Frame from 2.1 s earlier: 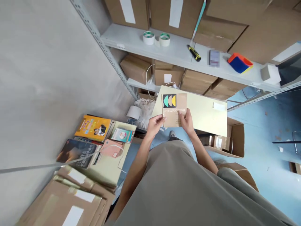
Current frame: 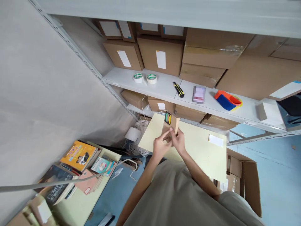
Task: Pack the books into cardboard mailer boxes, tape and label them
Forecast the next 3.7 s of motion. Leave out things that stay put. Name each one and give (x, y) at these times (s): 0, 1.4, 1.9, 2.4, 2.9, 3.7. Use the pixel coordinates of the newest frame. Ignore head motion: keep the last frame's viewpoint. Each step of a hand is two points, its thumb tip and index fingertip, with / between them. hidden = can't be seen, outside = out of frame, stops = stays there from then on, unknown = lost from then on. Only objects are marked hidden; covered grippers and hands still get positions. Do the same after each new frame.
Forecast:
small tan paperback book: (171, 124) (166, 130) (167, 125) (163, 127) (163, 129) (164, 136)
left hand: (173, 137)/(169, 131) (155, 129)/(157, 129) (152, 127)/(154, 124) (151, 129)/(150, 127) (154, 131)/(152, 137) (161, 137)/(159, 132)
right hand: (169, 128)/(169, 130) (173, 128)/(169, 128) (174, 126)/(172, 124) (177, 126)/(175, 123) (171, 126)/(175, 131) (168, 135)/(167, 135)

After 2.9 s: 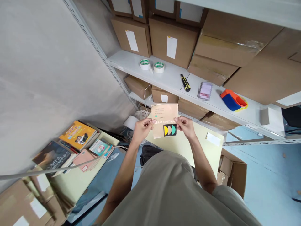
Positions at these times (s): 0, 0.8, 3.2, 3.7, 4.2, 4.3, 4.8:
small tan paperback book: (165, 121) (164, 128) hidden hidden hidden hidden (159, 116)
white foam wrapping sheet: hidden hidden (149, 132) (148, 132) (140, 127) (138, 126) (130, 119)
left hand: (156, 120)/(152, 126) (161, 128)/(159, 124) unknown
right hand: (174, 118)/(176, 124) (168, 128)/(167, 127) (148, 129)/(150, 126) unknown

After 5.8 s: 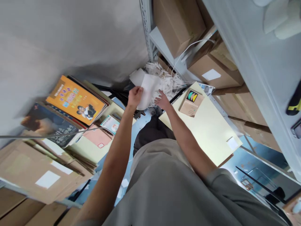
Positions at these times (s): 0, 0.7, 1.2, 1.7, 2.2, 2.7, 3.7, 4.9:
small tan paperback book: (191, 103) (191, 103) (191, 103) (191, 103) (191, 103) (191, 103) (191, 103) (203, 100)
white foam wrapping sheet: (148, 90) (183, 90) (183, 120) (226, 147) (222, 149) (217, 149) (195, 132) (192, 129)
left hand: (143, 88)/(143, 91) (179, 97)/(173, 95) (183, 121)/(178, 121) (217, 145)/(217, 140) (222, 147)/(217, 146) (218, 138)/(213, 135) (183, 126)/(180, 112) (200, 95)/(199, 93)
right hand: (156, 89)/(156, 92) (166, 104)/(170, 101) (194, 109)/(188, 109) (229, 147)/(219, 140) (223, 142)/(213, 139) (226, 161)/(223, 161) (208, 148)/(209, 146) (188, 116)/(188, 116)

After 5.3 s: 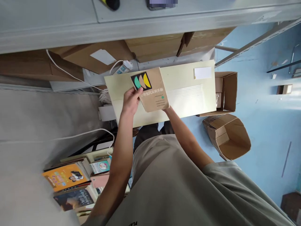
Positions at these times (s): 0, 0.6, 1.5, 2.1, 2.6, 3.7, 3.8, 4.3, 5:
small tan paperback book: (150, 90) (182, 100) (176, 100) (177, 99) (178, 99) (177, 98) (177, 98) (172, 101) (163, 103)
white foam wrapping sheet: (169, 102) (169, 102) (180, 100) (177, 99) (178, 100) (179, 97) (179, 96) (172, 101) (163, 103)
left hand: (142, 88)/(142, 89) (176, 98)/(173, 99) (174, 95)/(169, 97) (173, 100)/(171, 102) (180, 104)/(174, 103) (187, 111)/(185, 103) (186, 111)/(185, 103) (173, 112)/(170, 107) (160, 115)/(161, 116)
right hand: (148, 96)/(149, 100) (190, 98)/(187, 101) (183, 104)/(182, 105) (183, 100)/(184, 98) (184, 108)/(185, 103) unknown

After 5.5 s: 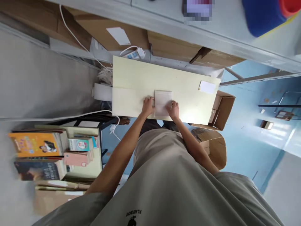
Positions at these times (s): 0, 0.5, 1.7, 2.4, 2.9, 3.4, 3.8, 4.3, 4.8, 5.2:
yellow and black utility knife: hidden outside (165, 114) (155, 97) (156, 98) (155, 98) (155, 100) (154, 107) (154, 113) (154, 118)
left hand: (153, 108)/(154, 101) (152, 77)/(153, 66) (156, 107)/(157, 96) (152, 102)/(154, 91) stops
right hand: (167, 106)/(171, 101) (160, 75)/(169, 61) (164, 118)/(166, 112) (155, 100)/(158, 92) (155, 101)/(158, 95) (154, 101)/(157, 95) (153, 104)/(157, 96) (153, 111)/(156, 103) (153, 118)/(156, 110) (153, 123)/(155, 115)

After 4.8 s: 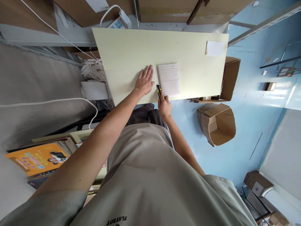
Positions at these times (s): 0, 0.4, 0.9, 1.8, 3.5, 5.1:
small tan paperback book: (169, 79) (169, 79) (169, 79) (169, 79) (191, 74) (195, 35)
white foam wrapping sheet: (169, 79) (169, 79) (169, 79) (169, 79) (189, 74) (195, 35)
yellow and black utility knife: (159, 94) (162, 100) (163, 108) outside outside outside
left hand: (155, 83)/(154, 68) (156, 84)/(155, 67) (158, 78)/(153, 69) outside (173, 73)/(166, 72) (183, 61)/(184, 64)
right hand: (160, 100)/(161, 90) (161, 106)/(162, 96) (164, 114)/(164, 105) outside (188, 74)/(194, 70) (192, 44)/(181, 58)

